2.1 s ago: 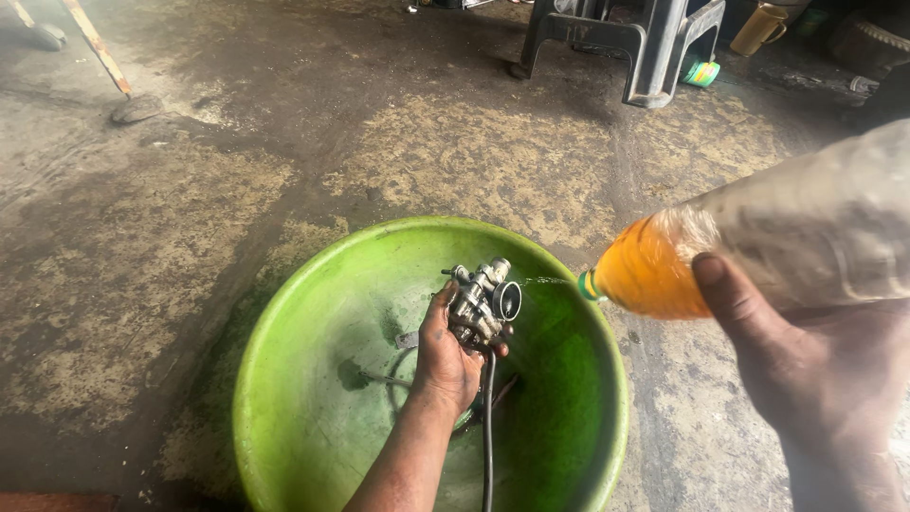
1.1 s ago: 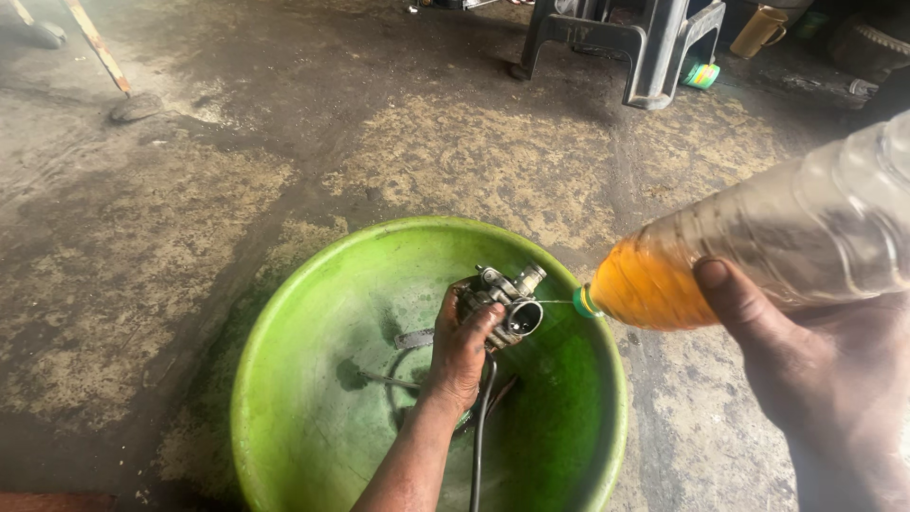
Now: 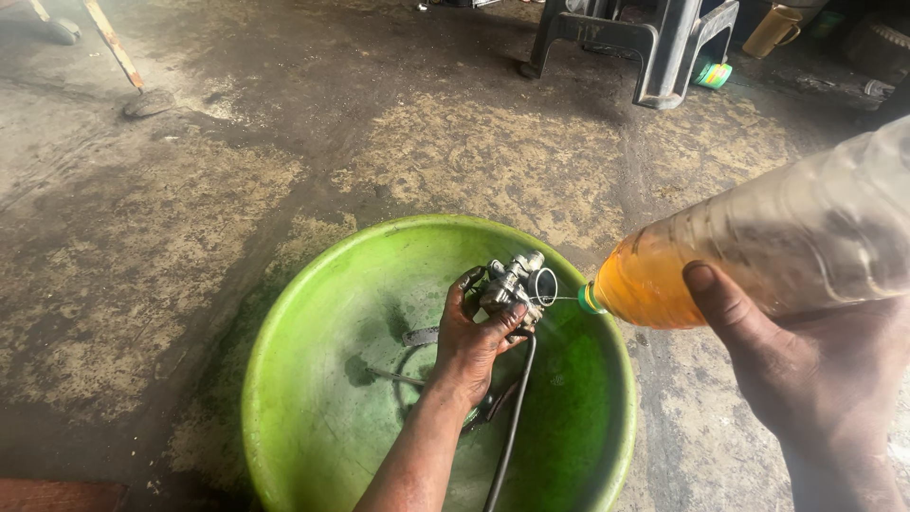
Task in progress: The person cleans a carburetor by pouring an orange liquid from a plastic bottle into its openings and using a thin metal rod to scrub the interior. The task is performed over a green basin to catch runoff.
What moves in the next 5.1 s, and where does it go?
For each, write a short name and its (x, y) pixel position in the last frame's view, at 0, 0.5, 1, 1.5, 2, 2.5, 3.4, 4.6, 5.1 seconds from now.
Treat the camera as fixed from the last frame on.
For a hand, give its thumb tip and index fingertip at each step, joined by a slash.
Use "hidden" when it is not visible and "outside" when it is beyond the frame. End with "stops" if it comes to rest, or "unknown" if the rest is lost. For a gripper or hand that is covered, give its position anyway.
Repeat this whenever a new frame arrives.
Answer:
metal carburetor: (512, 292) (494, 287) (496, 286) (492, 284) (511, 299) (508, 296) (485, 304) (484, 331) (472, 309)
black rubber hose: (513, 424) (487, 410) (484, 409) (454, 412) (479, 422) (493, 431) (534, 424) (563, 414) (330, 187)
left hand: (520, 307)/(488, 273) (483, 287)/(476, 277) (475, 289)/(477, 283) (455, 275)/(472, 276) (463, 284)/(499, 287) (537, 325)/(482, 262) (480, 284)/(469, 288) (469, 284)/(490, 308) (445, 302)/(478, 305)
right hand: (702, 269)/(749, 213) (692, 267)/(726, 219) (706, 264)/(732, 221) (708, 270)/(754, 215) (741, 262)/(772, 210) (729, 265)/(769, 210) (711, 270)/(757, 228) (702, 276)/(746, 215) (712, 267)/(756, 207)

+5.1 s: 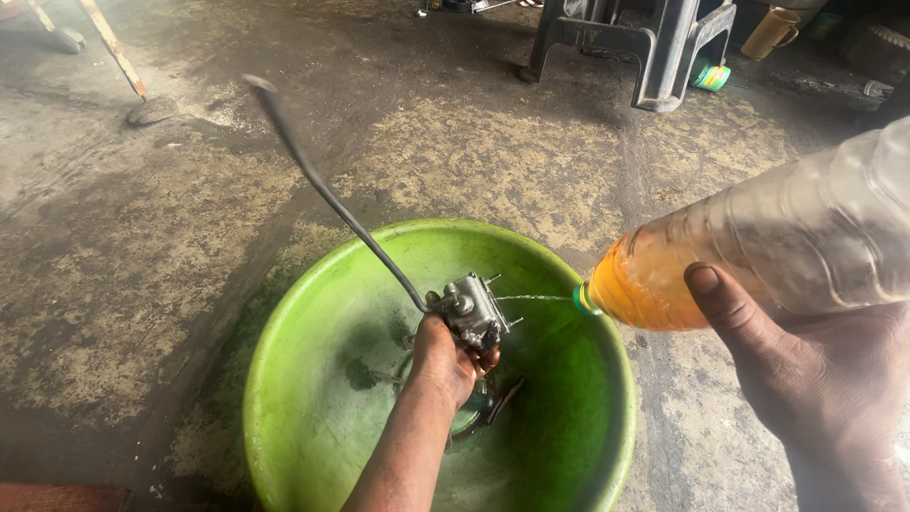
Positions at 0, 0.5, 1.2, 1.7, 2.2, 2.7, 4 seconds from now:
metal carburetor: (469, 311) (476, 311) (498, 324) (499, 330) (494, 330) (494, 333) (477, 312)
plastic bottle of orange liquid: (758, 239) (752, 240) (743, 234) (738, 238) (759, 235) (756, 233) (764, 242)
black rubber hose: (327, 192) (435, 277) (607, 414) (528, 452) (503, 450) (481, 449) (624, 221)
left hand: (443, 305)/(475, 308) (457, 295)/(446, 299) (486, 306)/(475, 299) (479, 293)/(474, 299) (451, 296)/(489, 311) (444, 297)/(478, 312) (441, 288)/(470, 297)
right hand: (697, 267)/(741, 208) (690, 267)/(741, 219) (680, 273)/(732, 219) (680, 275)/(721, 219) (693, 273)/(730, 224) (689, 278)/(722, 228) (699, 274)/(796, 209)

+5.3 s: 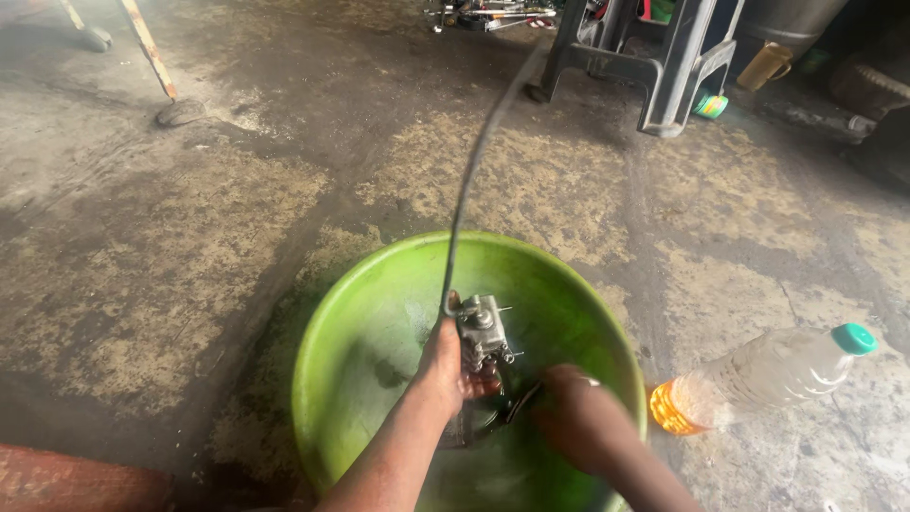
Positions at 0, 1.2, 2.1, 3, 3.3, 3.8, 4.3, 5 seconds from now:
metal carburetor: (482, 331) (512, 358) (516, 356) (523, 362) (520, 363) (518, 344) (539, 321) (542, 350)
black rubber hose: (471, 171) (696, 351) (678, 371) (690, 394) (695, 402) (679, 373) (585, 208) (446, 255)
thin dark scrubbing brush: (523, 400) (547, 369) (545, 358) hidden hidden hidden hidden (581, 315)
left hand: (451, 298)/(490, 336) (483, 317)/(495, 349) (485, 318)/(490, 353) (499, 323)/(504, 358) (496, 325)/(501, 347) (475, 330)/(501, 345) (506, 328)/(529, 314) (575, 397)/(537, 316)
right hand: (550, 411)/(544, 396) (541, 372)/(550, 363) (545, 369)/(553, 362) (559, 360)/(558, 344) (553, 366)/(554, 346) (545, 360)/(549, 337) (585, 338)/(581, 323) (603, 326)/(590, 309)

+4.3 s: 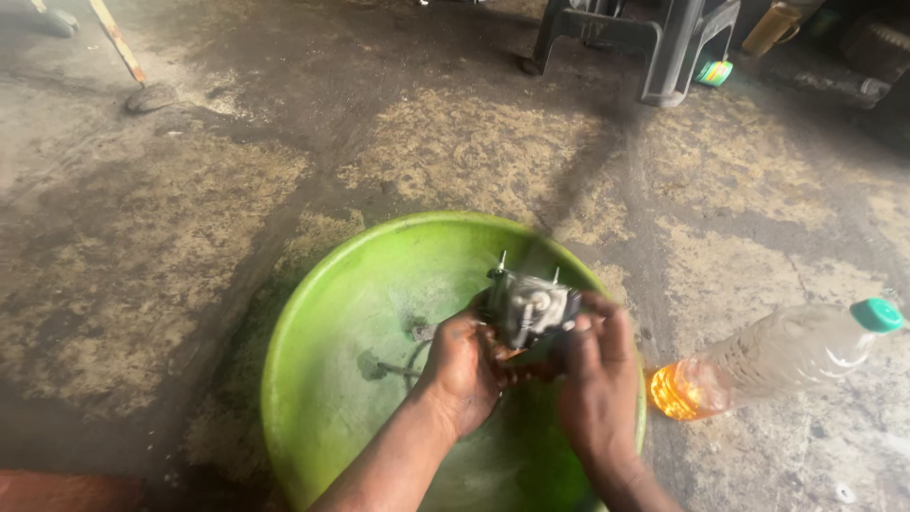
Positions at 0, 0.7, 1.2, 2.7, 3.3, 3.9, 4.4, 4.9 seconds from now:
metal carburetor: (530, 307) (533, 340) (448, 281) (509, 328) (488, 334) (491, 336) (492, 337) (509, 324)
black rubber hose: (576, 178) (423, 239) (364, 126) hidden (528, 342) (524, 363) (521, 382) (547, 388)
thin dark scrubbing brush: hidden (579, 300) (525, 363) (513, 410) stops
left hand: (493, 317)/(519, 300) (570, 392)/(528, 302) (492, 312)/(447, 262) (507, 387)/(510, 292) (479, 381)/(500, 299) (465, 382)/(508, 307) (480, 390)/(515, 293) (512, 376)/(534, 272)
right hand: (581, 325)/(577, 307) (601, 311)/(587, 292) (529, 374)/(545, 368) (554, 353)/(556, 333) (524, 367)/(531, 377) (542, 353)/(545, 361) (542, 355)/(540, 356) (514, 383)/(515, 365)

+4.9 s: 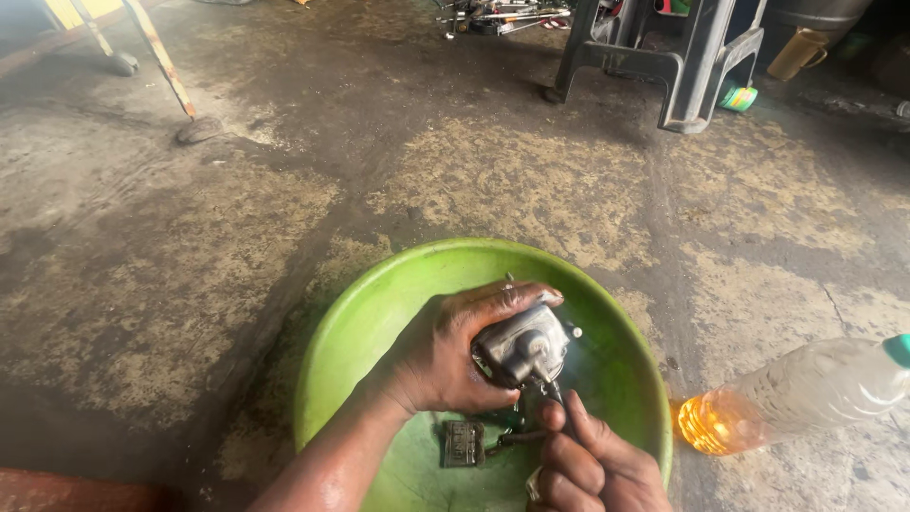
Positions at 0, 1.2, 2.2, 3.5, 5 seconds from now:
metal carburetor: (523, 346) (483, 288) (552, 347) (495, 296) (526, 350)
black rubber hose: (560, 410) (540, 267) stops
thin dark scrubbing brush: (523, 437) (523, 437) (523, 437) (534, 395) (550, 363)
dark rectangular scrubbing pad: (462, 444) (462, 444) (604, 305) (483, 435) (483, 435)
left hand: (525, 397)/(548, 295) (490, 323)/(466, 260) (549, 386)/(561, 300) (507, 329)/(491, 261) (515, 397)/(544, 317)
right hand: (527, 404)/(529, 386) (484, 463)/(481, 433) (606, 328)/(625, 295) (558, 406)/(561, 415) (566, 373)/(557, 365)

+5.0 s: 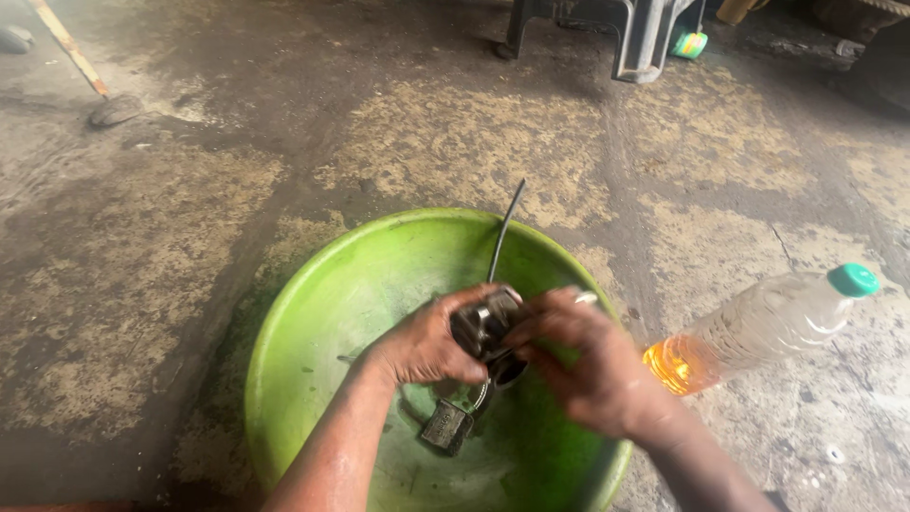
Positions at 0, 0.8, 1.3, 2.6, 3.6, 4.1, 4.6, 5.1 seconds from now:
metal carburetor: (489, 330) (497, 310) (479, 293) (498, 297) (515, 329) (505, 336) (495, 323) (505, 328)
thin dark scrubbing brush: (509, 348) (529, 315) (496, 327) (529, 306) (533, 302) (528, 308) stops
left hand: (481, 380)/(507, 293) (504, 345)/(500, 271) (496, 329)/(473, 254) (516, 329)/(504, 262) (509, 364)/(515, 272) (486, 362)/(521, 288) (477, 355)/(511, 273) (476, 358)/(516, 276)
right hand: (531, 351)/(522, 344) (530, 321)/(535, 318) (504, 340)/(498, 329) (537, 318)/(531, 312) (538, 310)/(536, 299) (529, 343)/(505, 333) (549, 326)/(534, 315) (540, 321)/(521, 314)

